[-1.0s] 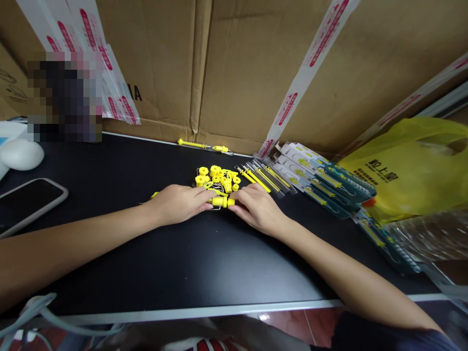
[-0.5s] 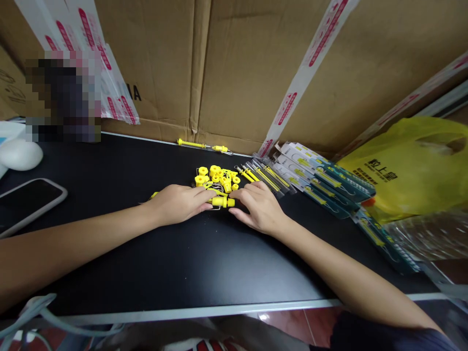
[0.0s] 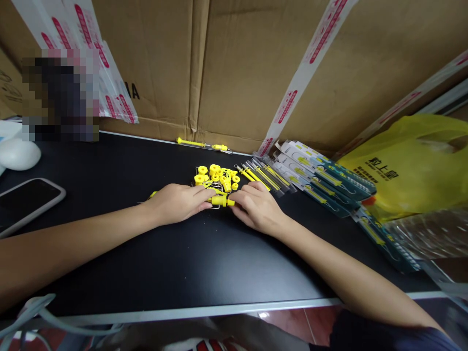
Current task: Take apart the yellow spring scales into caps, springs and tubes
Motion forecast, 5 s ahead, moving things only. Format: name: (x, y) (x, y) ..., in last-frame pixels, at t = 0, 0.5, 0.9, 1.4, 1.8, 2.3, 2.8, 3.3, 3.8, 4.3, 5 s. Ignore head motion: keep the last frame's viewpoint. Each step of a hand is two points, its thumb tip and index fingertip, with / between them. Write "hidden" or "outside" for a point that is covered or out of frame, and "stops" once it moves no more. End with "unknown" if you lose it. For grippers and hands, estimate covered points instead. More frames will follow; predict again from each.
small yellow screw cap: (230, 202) (231, 201) (231, 201) (231, 200) (231, 199) (232, 200) (231, 200) (233, 200) (241, 181) (239, 179) (237, 178)
right hand: (232, 205)/(229, 202) (229, 205)/(229, 201) (227, 210)/(228, 198) (231, 206)/(229, 199) (229, 205)/(230, 200) (228, 206)/(229, 199) (227, 210)/(228, 192) (232, 202)/(230, 199) (241, 186)/(238, 180) (238, 184)/(234, 176) (222, 212)/(224, 202)

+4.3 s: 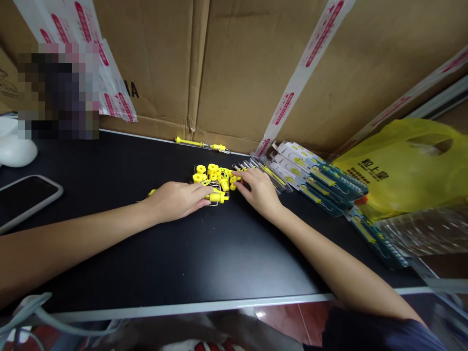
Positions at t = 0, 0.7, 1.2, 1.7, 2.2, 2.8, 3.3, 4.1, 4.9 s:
bent metal wire handle: (214, 203) (216, 207) (222, 197) (219, 200) (216, 207) (215, 208) (218, 219) (222, 218) (222, 223)
yellow flanged sleeve cap: (217, 197) (218, 202) (220, 194) (217, 192) (216, 197) (216, 196) (217, 204) (217, 207) (216, 212)
left hand: (207, 202)/(212, 193) (209, 206)/(214, 194) (206, 198)/(211, 187) (205, 196)/(213, 185) (210, 203)/(213, 191) (209, 201)/(212, 190) (213, 208)/(210, 198) (214, 210)/(207, 206) (213, 217)/(206, 208)
right hand: (236, 183)/(232, 175) (220, 210)/(222, 201) (222, 204)/(225, 196) (220, 209)/(217, 212) (219, 214)/(219, 216) (218, 218)/(218, 216) (223, 209)/(217, 200) (225, 204)/(216, 202) (224, 209)/(214, 208)

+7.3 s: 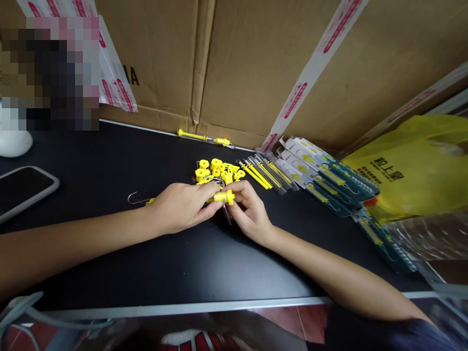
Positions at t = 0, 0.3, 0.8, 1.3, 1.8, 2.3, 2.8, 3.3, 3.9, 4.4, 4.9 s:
bent metal wire handle: (227, 214) (228, 217) (230, 221) (231, 222) (228, 227) (225, 202) (224, 204) (224, 202) (223, 201) (229, 210) (228, 218)
yellow flanged sleeve cap: (223, 197) (222, 200) (223, 202) (223, 203) (220, 210) (218, 189) (220, 194) (220, 192) (219, 192) (222, 194) (221, 203)
left hand: (218, 203)/(212, 196) (219, 206)/(212, 200) (220, 208)/(212, 202) (219, 210)/(213, 206) (216, 216)/(207, 215) (214, 196)/(213, 188) (217, 200)/(215, 195) (215, 199)/(213, 192) (215, 199)/(211, 193) (218, 200)/(212, 195) (218, 210)/(209, 202)
right hand: (226, 201)/(225, 196) (227, 202)/(222, 197) (229, 203)/(222, 199) (228, 206)/(224, 205) (225, 212)/(225, 210) (224, 207)/(232, 208) (223, 208)/(230, 217) (224, 204)/(230, 216) (222, 205)/(229, 217) (225, 201)/(225, 192) (223, 206)/(224, 204)

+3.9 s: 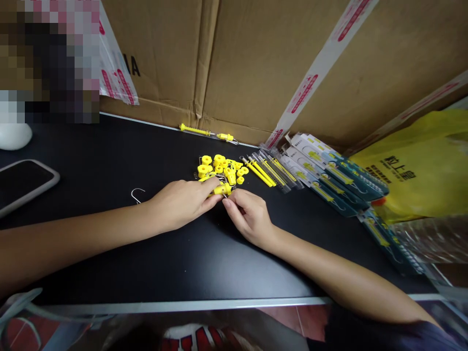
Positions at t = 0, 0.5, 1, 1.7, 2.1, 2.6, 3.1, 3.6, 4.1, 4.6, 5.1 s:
bent metal wire handle: (226, 198) (233, 208) (231, 216) (233, 214) (220, 200) hidden hidden hidden (221, 200) (223, 202) (231, 211)
yellow flanged sleeve cap: (222, 189) (225, 191) (224, 201) (225, 195) (218, 191) (221, 199) (223, 196) (221, 192) (222, 190) (222, 187) (227, 193)
left hand: (218, 197)/(214, 190) (221, 198)/(215, 192) (221, 208)/(212, 200) (220, 202)/(216, 193) (213, 197)/(210, 190) (213, 203)/(207, 200) (213, 202)/(208, 200) (213, 197)/(211, 191) (213, 196)/(212, 192) (214, 192)/(213, 184) (223, 199)/(219, 186)
right hand: (226, 203)/(232, 215) (228, 199)/(228, 189) (226, 204)/(227, 202) (227, 197)/(227, 193) (221, 207)/(227, 212) (221, 208)/(230, 219) (222, 205)/(230, 215) (218, 208)/(225, 215) (219, 205)/(224, 211) (226, 204)/(230, 209) (227, 198)/(227, 193)

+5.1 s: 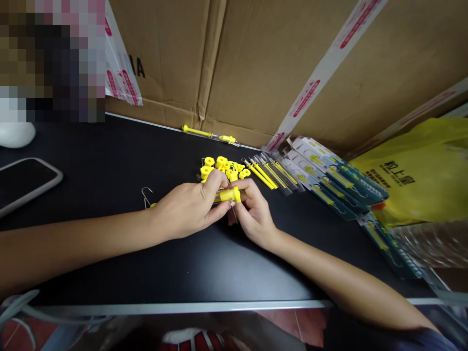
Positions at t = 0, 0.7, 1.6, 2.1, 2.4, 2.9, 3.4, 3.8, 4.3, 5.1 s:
yellow spring scale tube with hook: (192, 202) (192, 204) (181, 196) (185, 205) (184, 205) (185, 198) (184, 192) stops
bent metal wire handle: (235, 213) (236, 213) (246, 188) (195, 175) (188, 178) stops
yellow flanged sleeve cap: (230, 195) (228, 198) (219, 198) (226, 213) (225, 213) (226, 200) (224, 193) (225, 196) (226, 196) (238, 184)
left hand: (226, 201)/(223, 188) (222, 204)/(220, 192) (212, 201)/(211, 195) (217, 214)/(215, 209) (217, 214)/(214, 208) (219, 206)/(217, 196) (216, 200)/(218, 189) (216, 202)/(216, 192) (216, 202)/(229, 188) (215, 198)/(218, 184)
right hand: (231, 200)/(230, 194) (235, 197)/(226, 194) (248, 177)/(247, 173) (203, 168)/(209, 174) (193, 170)/(200, 175) (227, 192)/(225, 193) (227, 203)/(229, 196) (225, 204)/(226, 198) (227, 204)/(228, 199) (241, 186)/(240, 183)

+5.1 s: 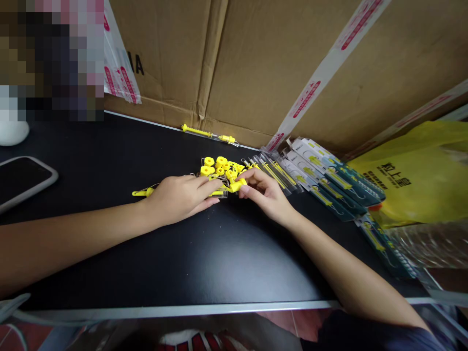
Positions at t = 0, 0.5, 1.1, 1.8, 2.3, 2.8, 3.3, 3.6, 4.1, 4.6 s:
yellow flanged sleeve cap: (238, 185) (235, 201) (241, 191) (270, 204) (244, 198) (257, 191) (242, 197) (243, 197) (217, 187) (187, 176)
left hand: (215, 199)/(218, 185) (214, 205)/(208, 198) (223, 229)/(218, 221) (225, 241)/(216, 239) (229, 237)/(220, 234) (223, 234)/(214, 232) (223, 208)/(216, 208) (208, 170)/(213, 170) (217, 250)/(216, 241) (214, 250)/(215, 240)
right hand: (241, 187)/(240, 184) (238, 207)/(230, 200) (242, 184)/(239, 188) (255, 218)/(258, 199) (244, 207)/(243, 187) (244, 186)/(238, 189) (228, 199)/(230, 196) (229, 197)/(229, 195) (201, 184)/(201, 182) (189, 174)/(175, 176)

